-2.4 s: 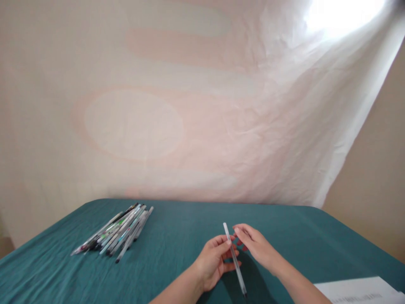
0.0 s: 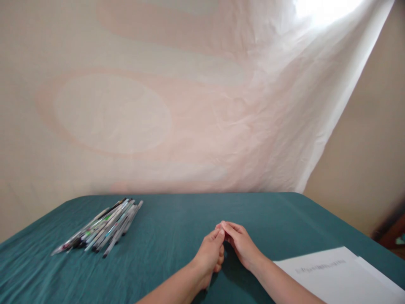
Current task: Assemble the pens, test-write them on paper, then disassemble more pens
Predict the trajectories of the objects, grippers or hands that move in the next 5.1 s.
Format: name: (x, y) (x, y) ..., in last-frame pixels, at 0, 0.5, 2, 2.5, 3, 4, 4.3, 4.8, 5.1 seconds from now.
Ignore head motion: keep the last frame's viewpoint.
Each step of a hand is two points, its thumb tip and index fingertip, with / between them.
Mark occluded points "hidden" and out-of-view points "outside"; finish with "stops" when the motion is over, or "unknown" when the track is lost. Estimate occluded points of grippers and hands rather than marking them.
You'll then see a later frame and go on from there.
clear pen barrel: hidden (215, 260) (216, 258) (216, 258) (216, 257) (219, 224) (222, 220) stops
clear pen cap: (223, 225) (229, 217) hidden hidden hidden (250, 206) stops
left hand: (225, 226)/(228, 232) (223, 230)/(225, 239) (223, 234)/(225, 239) (223, 233)/(225, 239) (224, 231)/(226, 239) (209, 210)/(210, 212) (217, 214)/(220, 215) (221, 216)/(221, 219) (221, 216)/(220, 219)
right hand: (224, 223)/(218, 229) (232, 213)/(228, 216) unknown

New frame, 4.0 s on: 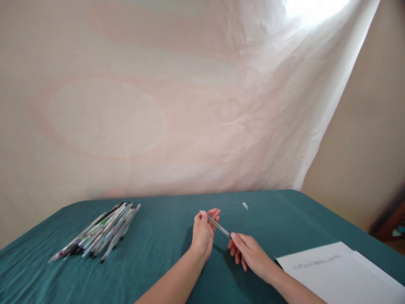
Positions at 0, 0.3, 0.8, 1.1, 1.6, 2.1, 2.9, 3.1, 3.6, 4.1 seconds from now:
left hand: (206, 211)/(207, 213) (214, 215)/(217, 216) (218, 217)/(218, 220) stops
right hand: (233, 233)/(229, 248) (237, 230)/(233, 244) (238, 230)/(235, 244) (238, 228)/(233, 238) stops

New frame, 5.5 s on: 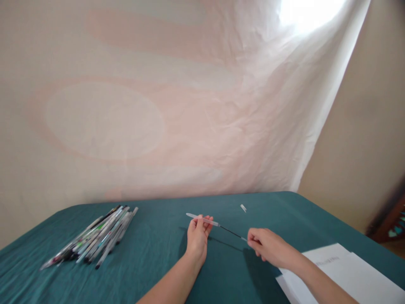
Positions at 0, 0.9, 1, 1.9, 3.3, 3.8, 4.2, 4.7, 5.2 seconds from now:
clear pen barrel: (203, 220) (211, 222) (216, 225) (219, 229) (219, 229) (220, 228) (222, 228) (256, 211) (255, 215)
black ink refill: (233, 233) (256, 217) (256, 217) (256, 219) (255, 219) (252, 217) stops
left hand: (202, 216)/(202, 218) (211, 218)/(212, 221) (216, 220)/(217, 224) (219, 222)/(221, 227) (219, 222)/(221, 227) (221, 222)/(222, 226) (223, 226)/(225, 225) (224, 225)/(224, 228) (228, 229)/(222, 227)
right hand: (252, 242)/(253, 248) (262, 223)/(266, 231) (260, 223)/(265, 232) (248, 210)/(250, 212) (249, 208)/(246, 210) (246, 207)/(243, 208) (228, 236)/(229, 238) (259, 216)/(259, 219) (259, 217)/(258, 220)

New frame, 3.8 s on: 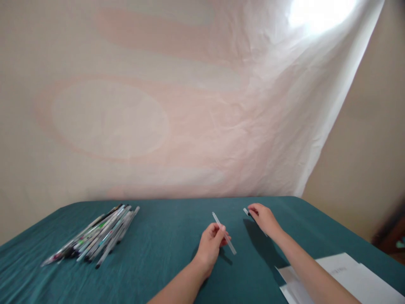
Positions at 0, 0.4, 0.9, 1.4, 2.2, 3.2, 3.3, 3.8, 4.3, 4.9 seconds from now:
clear pen barrel: (224, 233) (226, 232) (259, 216) (259, 220) stops
left hand: (224, 226)/(226, 230) (227, 230)/(228, 229) (227, 229)/(227, 232) (231, 234)/(225, 231) (223, 228)/(223, 234) unknown
right hand: (249, 211)/(247, 212) (231, 241)/(233, 243) (263, 221)/(262, 224) (262, 222)/(261, 224) (260, 223)/(260, 222) (256, 245)/(242, 226) (255, 242)/(243, 220) (249, 242)/(241, 226) stops

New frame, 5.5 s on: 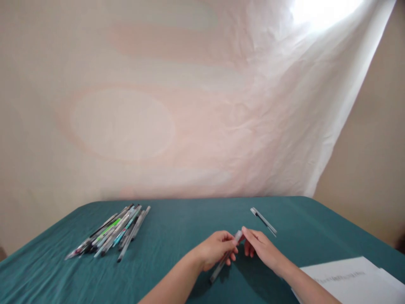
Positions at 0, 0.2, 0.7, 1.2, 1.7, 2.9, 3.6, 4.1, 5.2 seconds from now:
translucent gray pen: (224, 259) (228, 261) (225, 271) (224, 275) (227, 272) (221, 283) (221, 282) (221, 283) (224, 260)
clear pen cap: (239, 236) (241, 237) (241, 240) (241, 240) (248, 215) (243, 210) (247, 210) stops
left hand: (239, 243)/(237, 246) (242, 242)/(241, 248) (243, 238)/(241, 249) (242, 236)/(244, 249) (238, 240)/(240, 247) (243, 245)/(241, 250) (243, 246)/(241, 250) (244, 245)/(242, 251) (229, 229)/(231, 235)
right hand: (244, 231)/(238, 243) (244, 230)/(240, 243) (241, 234)/(244, 246) (242, 233)/(246, 245) (252, 214)/(249, 219) (244, 209)/(246, 210) (257, 206)/(259, 207) (251, 210)/(252, 206) (245, 210)/(245, 212)

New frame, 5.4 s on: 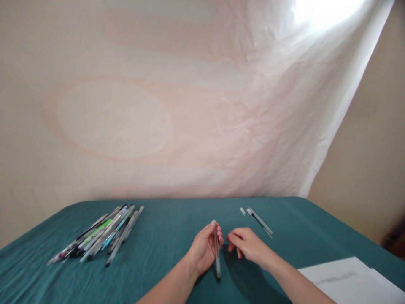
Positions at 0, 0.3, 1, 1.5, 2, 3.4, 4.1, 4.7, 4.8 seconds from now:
translucent gray pen: (217, 251) (212, 240) (215, 226) stops
left hand: (215, 223)/(217, 226) (206, 219)/(207, 219) (216, 225)/(214, 222) (216, 224)/(215, 222) (214, 224)/(213, 223) stops
right hand: (229, 233)/(228, 244) (219, 262)/(219, 271) (235, 229)/(230, 241) (235, 233)/(232, 244) (236, 230)/(231, 243) (231, 236)/(231, 245) stops

